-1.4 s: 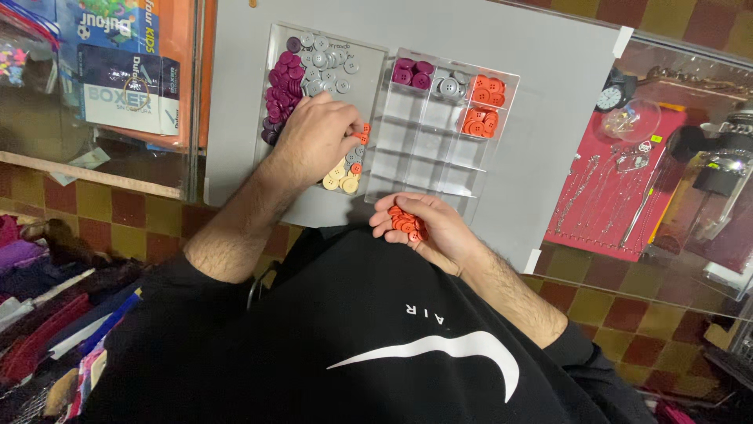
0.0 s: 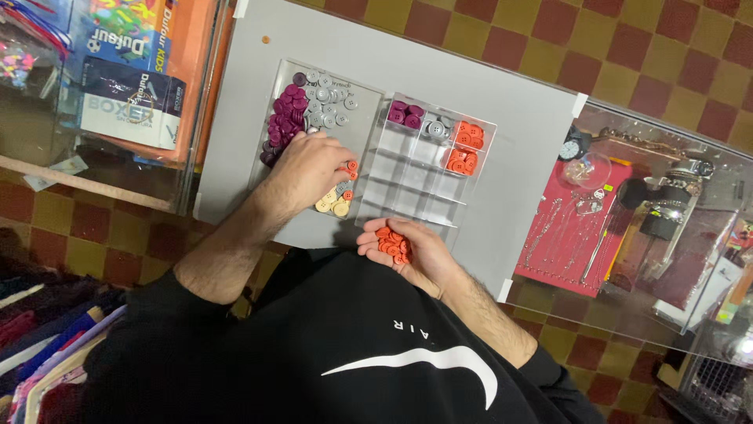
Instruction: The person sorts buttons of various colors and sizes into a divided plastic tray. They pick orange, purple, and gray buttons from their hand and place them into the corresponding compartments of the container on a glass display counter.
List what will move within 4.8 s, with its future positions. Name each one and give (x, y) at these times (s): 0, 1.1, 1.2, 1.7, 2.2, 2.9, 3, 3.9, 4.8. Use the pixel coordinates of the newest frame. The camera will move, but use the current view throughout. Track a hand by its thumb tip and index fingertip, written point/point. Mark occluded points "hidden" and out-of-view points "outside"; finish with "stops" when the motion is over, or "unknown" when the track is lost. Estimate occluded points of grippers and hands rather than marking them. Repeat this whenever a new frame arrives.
handful of orange buttons: (393, 244) (400, 248) (398, 253) (392, 253) (391, 248) (392, 255) (393, 256) (410, 265) (427, 247)
left hand: (350, 177)/(353, 165) (393, 254)/(392, 245) (395, 260)/(391, 245) (350, 202)/(344, 193) (375, 230)/(371, 229) (353, 177)/(348, 174) (353, 177)/(347, 174) (410, 277)/(403, 265) (422, 231)/(429, 222)
right hand: (390, 220)/(366, 225) (399, 219)/(377, 227) (401, 221)/(384, 232) (384, 227)/(371, 238) (387, 223)/(367, 230) (386, 228)/(364, 238) (387, 228)/(364, 238) (407, 229)/(390, 241) (452, 222)/(417, 207)

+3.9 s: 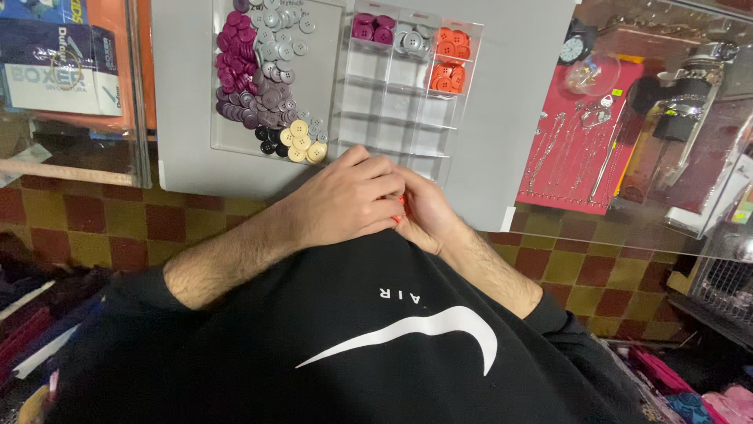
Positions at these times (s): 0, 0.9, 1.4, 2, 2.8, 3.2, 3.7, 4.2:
handful of orange buttons: (401, 206) (416, 184) (427, 187) (454, 193) (449, 189) stops
left hand: (400, 219)/(391, 206) (406, 166)/(411, 154) (413, 163)/(414, 162) (446, 115)/(442, 106) (446, 132)/(445, 126) (447, 142)/(444, 138) (458, 181)/(458, 172) (453, 123)/(436, 111)
right hand: (392, 169)/(376, 183) (440, 153)/(400, 141) (444, 156)/(406, 145) (471, 165)/(433, 156) (469, 156)/(428, 148) (475, 154)/(432, 147) (469, 155)/(433, 151) (478, 150)/(426, 147)

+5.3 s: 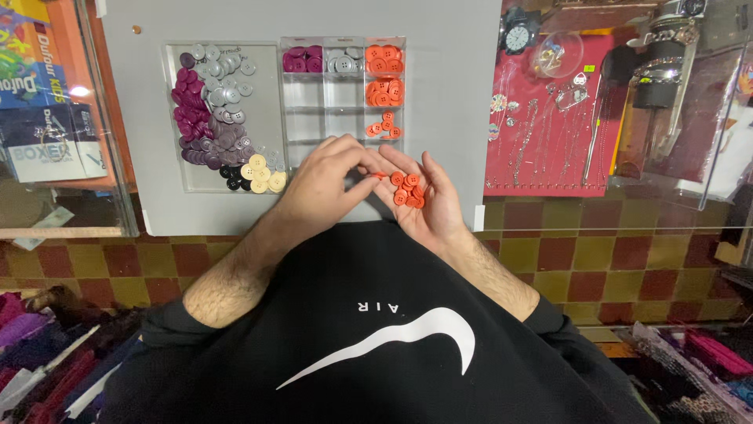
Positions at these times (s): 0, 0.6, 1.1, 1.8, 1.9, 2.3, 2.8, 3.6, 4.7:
left hand: (374, 180)/(374, 174) (374, 136)/(376, 125) (392, 188)/(389, 178) (388, 187)/(391, 180) (388, 181)/(391, 173) (377, 136)/(388, 117) (389, 183)/(389, 179) (403, 190)/(407, 182) (397, 179)/(402, 173)
right hand: (427, 155)/(383, 149) (447, 147)/(378, 152) (448, 144)/(375, 153) (444, 146)/(376, 153) (443, 148)/(379, 153) (437, 149)/(373, 156) (435, 146)/(375, 149) (421, 155)/(382, 164) (422, 146)/(375, 156)

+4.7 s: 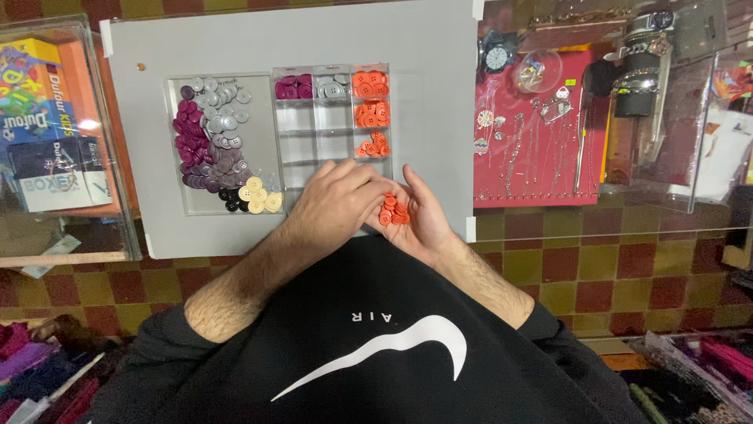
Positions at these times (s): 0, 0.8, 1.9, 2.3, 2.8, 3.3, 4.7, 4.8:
left hand: (386, 197)/(391, 190) (374, 149)/(369, 141) (391, 193)/(385, 191) (358, 148)/(357, 145) (392, 211)/(389, 196) (383, 213)/(381, 206) (372, 146)/(369, 142) (375, 145)/(372, 140)

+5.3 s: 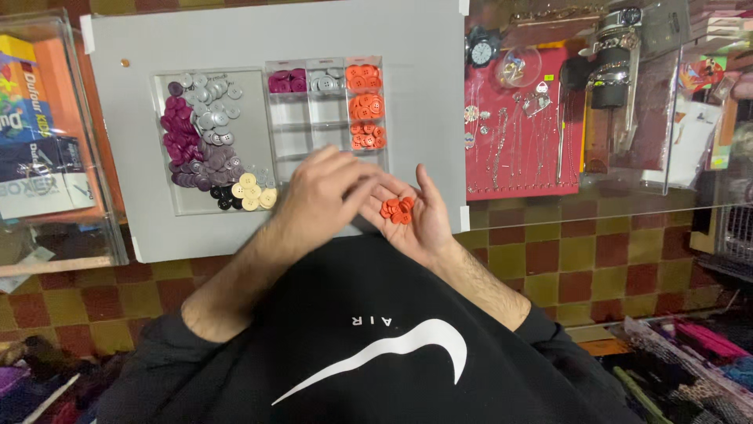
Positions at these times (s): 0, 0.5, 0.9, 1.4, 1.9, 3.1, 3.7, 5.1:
handful of orange buttons: (398, 210) (381, 219) (381, 220) (393, 206) (403, 186) (411, 182) (400, 198) (407, 205)
left hand: (378, 181)/(380, 176) (369, 230)/(375, 211) (370, 220)/(368, 212) (381, 211)/(376, 211) (395, 213)/(391, 212) (398, 185)/(392, 178) (374, 192)/(371, 190) (376, 162)/(377, 154)
right hand: (424, 165)/(367, 169) (407, 174)/(348, 172) (405, 175)/(350, 175) (399, 174)/(364, 165) (411, 157)/(376, 145) (432, 149)/(386, 139) (412, 167)/(372, 161) (427, 170)/(382, 166)

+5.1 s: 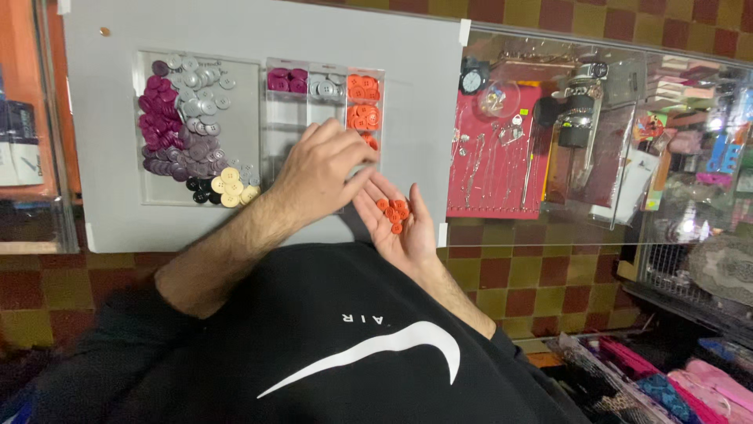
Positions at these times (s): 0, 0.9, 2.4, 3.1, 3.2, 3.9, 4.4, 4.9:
left hand: (371, 169)/(373, 161) (381, 204)/(384, 196) (363, 152)/(368, 145) (383, 210)/(390, 193) (386, 212)/(391, 197) (365, 149)/(371, 137) (390, 219)/(400, 205) (370, 184)/(373, 178)
right hand: (415, 181)/(372, 173) (401, 183)/(377, 184) (393, 177)/(356, 173) (413, 177)/(362, 178) (414, 176)/(364, 177) (417, 177)/(356, 176) (417, 178)/(363, 182) (423, 169)/(363, 176)

